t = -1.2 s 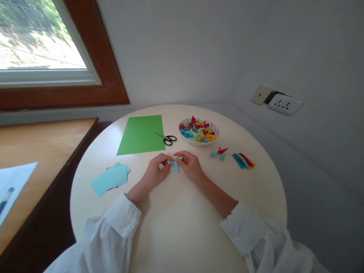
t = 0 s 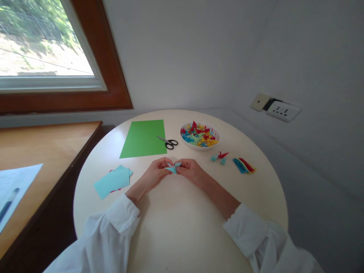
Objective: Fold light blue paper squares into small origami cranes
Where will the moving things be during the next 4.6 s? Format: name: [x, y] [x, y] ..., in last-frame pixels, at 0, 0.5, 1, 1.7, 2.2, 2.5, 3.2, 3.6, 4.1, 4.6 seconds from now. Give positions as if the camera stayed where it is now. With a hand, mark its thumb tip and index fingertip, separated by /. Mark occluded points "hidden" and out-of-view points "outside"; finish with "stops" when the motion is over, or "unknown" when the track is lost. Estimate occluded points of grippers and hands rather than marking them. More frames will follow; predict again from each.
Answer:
light blue origami crane: [173, 169] [173, 167] [175, 161] [174, 162] [174, 159] [174, 159] [177, 161] [175, 165] [175, 171] [176, 164]
left hand: [175, 170]/[173, 166] [172, 162]/[170, 161] [173, 163]/[170, 162] [168, 160]/[168, 163] [166, 158]/[167, 160] [169, 160]/[169, 161] [177, 168]/[172, 173] [173, 162]/[167, 169] [174, 163]/[171, 165] [171, 161]/[168, 163]
right hand: [175, 169]/[174, 169] [174, 168]/[174, 167] [175, 162]/[177, 163] [179, 158]/[179, 161] [177, 162]/[178, 161] [178, 161]/[178, 161] [180, 158]/[179, 159] [178, 161]/[178, 163] [176, 164]/[175, 164] [176, 169]/[171, 163]

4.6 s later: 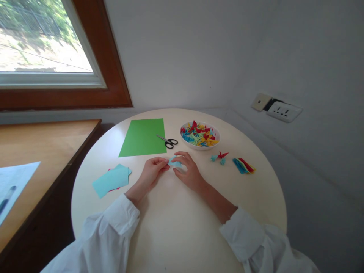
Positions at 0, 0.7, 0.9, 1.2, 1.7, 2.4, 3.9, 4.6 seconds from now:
left hand: [170, 161]/[168, 163] [171, 162]/[170, 161] [173, 165]/[172, 162] [173, 163]/[172, 164] [173, 164]/[172, 165] [174, 167]/[172, 168] stops

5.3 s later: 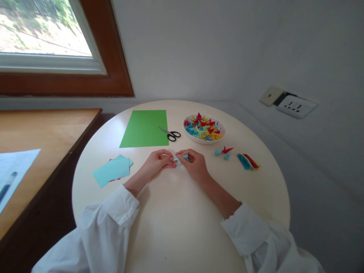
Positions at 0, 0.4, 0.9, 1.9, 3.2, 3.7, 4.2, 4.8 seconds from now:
light blue origami crane: [181, 159] [182, 160] [181, 160] [176, 156] [173, 156] stops

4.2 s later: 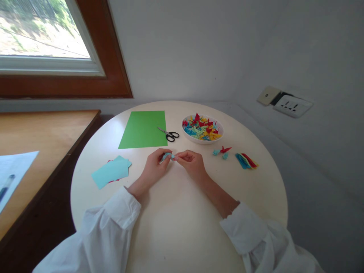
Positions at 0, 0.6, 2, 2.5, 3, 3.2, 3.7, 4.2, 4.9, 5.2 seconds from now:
left hand: [171, 156]/[172, 153] [171, 157]/[171, 155] [169, 158]/[172, 159] [169, 159]/[172, 159] [170, 160]/[173, 160] [170, 160]/[173, 160] [174, 160]/[174, 154] [174, 158]/[173, 154] [173, 159]/[173, 163] [176, 158]/[175, 152]
right hand: [174, 158]/[176, 158] [174, 159]/[178, 158] [175, 156]/[177, 154] [174, 158]/[175, 152] [177, 157]/[174, 153] [177, 155]/[175, 153] [179, 154]/[178, 157] [177, 154]/[178, 148] [176, 158]/[173, 156] [178, 156]/[175, 157]

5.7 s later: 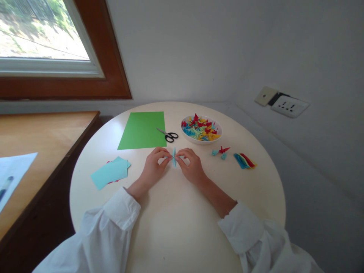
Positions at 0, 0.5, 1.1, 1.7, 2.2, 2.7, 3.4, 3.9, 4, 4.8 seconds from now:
left hand: [171, 157]/[172, 158] [173, 155]/[169, 152] [173, 154]/[168, 150] [170, 151]/[167, 149] [167, 150]/[166, 149] [169, 152]/[168, 151] [168, 159]/[172, 155] [168, 154]/[167, 155] [169, 155]/[167, 156] [173, 156]/[173, 152]
right hand: [177, 157]/[175, 158] [176, 157]/[174, 157] [175, 157]/[174, 157] [176, 157]/[175, 152] [177, 159]/[174, 152] [178, 154]/[177, 152] [180, 153]/[180, 152] [177, 154]/[178, 150] [177, 155]/[177, 152] [176, 158]/[175, 157]

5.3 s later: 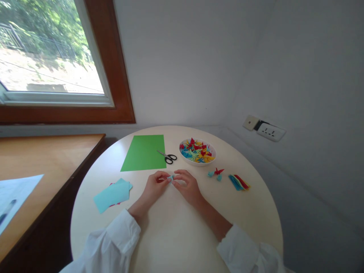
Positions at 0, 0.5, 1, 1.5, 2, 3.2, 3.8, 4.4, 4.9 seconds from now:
light blue origami crane: [171, 178] [172, 180] [173, 180] [173, 178] [173, 180] [172, 179] [172, 180] [173, 181] [170, 186]

